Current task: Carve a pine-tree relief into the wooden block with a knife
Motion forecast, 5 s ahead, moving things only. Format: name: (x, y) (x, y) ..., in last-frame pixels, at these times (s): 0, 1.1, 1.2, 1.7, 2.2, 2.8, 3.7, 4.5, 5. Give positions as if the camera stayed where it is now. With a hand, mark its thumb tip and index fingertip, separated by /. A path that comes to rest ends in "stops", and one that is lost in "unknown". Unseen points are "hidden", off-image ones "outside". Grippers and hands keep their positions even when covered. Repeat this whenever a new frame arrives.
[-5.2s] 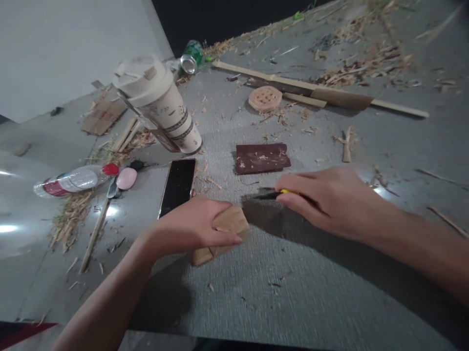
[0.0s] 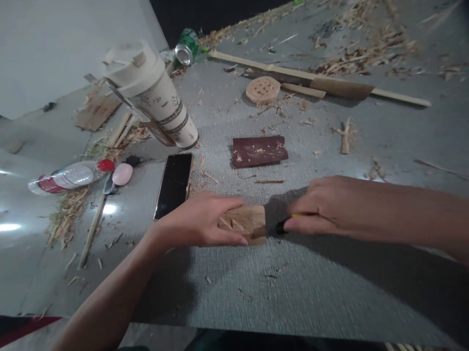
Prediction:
light wooden block: (238, 225) (236, 205) stops
yellow and black utility knife: (292, 220) (270, 195) (269, 194) stops
left hand: (253, 243)/(233, 225) (264, 223)/(255, 177) (265, 218)/(254, 177) (265, 201)/(252, 177) (267, 205)/(251, 178) (269, 201)/(251, 178) (262, 196)/(247, 176) (263, 200)/(250, 178) (263, 202)/(248, 178)
right hand: (280, 224)/(309, 226) (267, 199)/(275, 199) (267, 200)/(276, 198) (268, 198)/(275, 197) (271, 199)/(278, 198) (271, 199)/(279, 196) (263, 201)/(276, 201) (271, 195)/(279, 197) (263, 201)/(276, 200)

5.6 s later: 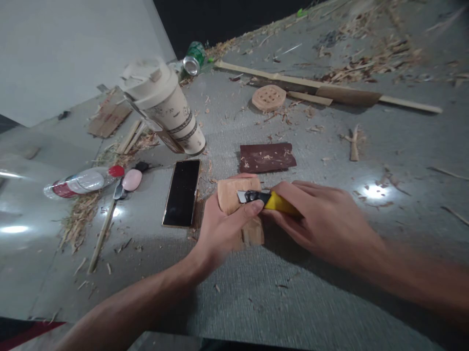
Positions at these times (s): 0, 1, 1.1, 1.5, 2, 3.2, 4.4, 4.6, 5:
left hand: (267, 201)/(254, 182) (270, 199)/(253, 182) (270, 203)/(254, 181) (268, 199)/(254, 181) (270, 206)/(254, 181) (272, 219)/(255, 183) (271, 210)/(254, 182) (272, 213)/(253, 180) (272, 215)/(253, 182)
right hand: (265, 208)/(283, 210) (267, 208)/(285, 211) (266, 208)/(284, 212) (266, 208)/(285, 213) (265, 210)/(284, 212) (277, 212)/(289, 213) (269, 210)/(283, 209) stops

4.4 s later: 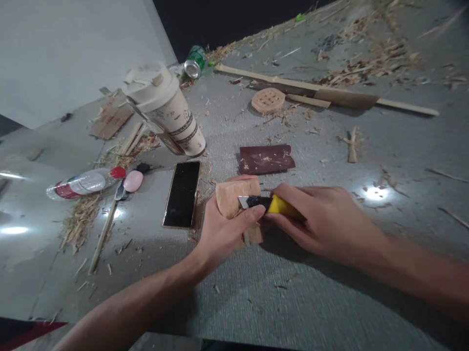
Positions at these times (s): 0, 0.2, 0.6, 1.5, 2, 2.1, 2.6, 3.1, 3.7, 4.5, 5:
yellow and black utility knife: (275, 205) (274, 205) (275, 205) (274, 203) (276, 202) (276, 202) (280, 192) (279, 200) (276, 204) stops
left hand: (270, 212)/(253, 183) (271, 214)/(253, 181) (270, 216)/(252, 184) (268, 210)/(249, 182) (269, 214)/(251, 185) (271, 215)/(253, 187) (272, 206)/(252, 189) (271, 216)/(254, 184) (272, 215)/(255, 187) (264, 203)/(253, 185) (266, 205)/(253, 187)
right hand: (268, 211)/(282, 210) (267, 211)/(278, 211) (269, 212)/(280, 211) (267, 213)/(285, 212) (270, 210)/(287, 209) (270, 210)/(287, 208) (266, 199)/(289, 205) (273, 209)/(284, 206) (271, 213)/(284, 209) (268, 212)/(286, 212) (270, 208)/(286, 209)

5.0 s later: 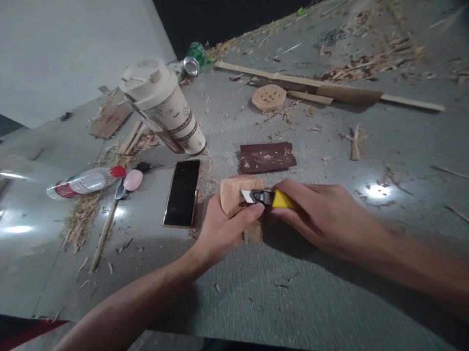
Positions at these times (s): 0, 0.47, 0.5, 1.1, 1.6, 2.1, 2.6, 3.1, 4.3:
light wooden block: (243, 209) (243, 210) (243, 210) (244, 211) (244, 211) (244, 208) (243, 207) (263, 229) (247, 213)
yellow and black utility knife: (276, 199) (288, 190) (286, 192) (280, 200) (278, 200) (279, 199) (281, 195) (414, 92) (285, 198)
left hand: (267, 204)/(254, 186) (266, 202)/(255, 189) (265, 202)/(255, 188) (268, 207)/(257, 189) (267, 206)/(257, 189) (266, 204)/(258, 193) (268, 204)/(257, 195) (289, 240)/(274, 223) (271, 210)/(263, 198)
right hand: (271, 206)/(287, 208) (277, 198)/(288, 199) (276, 202)/(287, 201) (275, 210)/(286, 207) (272, 211)/(290, 209) (270, 210)/(292, 211) (277, 201)/(294, 204) (379, 110)/(381, 140) (278, 210)/(296, 204)

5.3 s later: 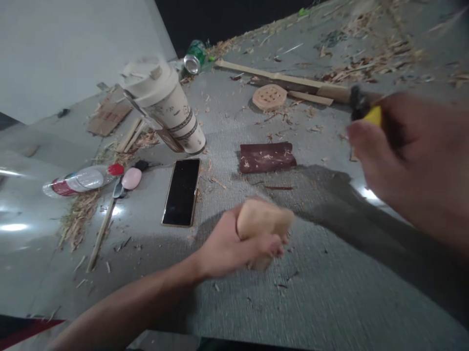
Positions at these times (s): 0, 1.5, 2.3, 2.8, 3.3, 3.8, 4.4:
light wooden block: (263, 228) (247, 213) stops
yellow and black utility knife: (369, 116) (282, 199) (282, 200) (282, 199) (282, 197) (312, 160) (282, 201)
left hand: (295, 251)/(277, 226) (272, 212)/(261, 199) (275, 218)/(263, 201) (273, 216)/(263, 198) (270, 210)/(263, 190) (276, 210)/(262, 208) (274, 214)/(266, 197)
right hand: (341, 124)/(370, 144) (277, 210)/(293, 207) (277, 212)/(296, 209) (276, 210)/(295, 207) (278, 205)/(296, 207) (302, 166)/(322, 172) (278, 212)/(297, 211)

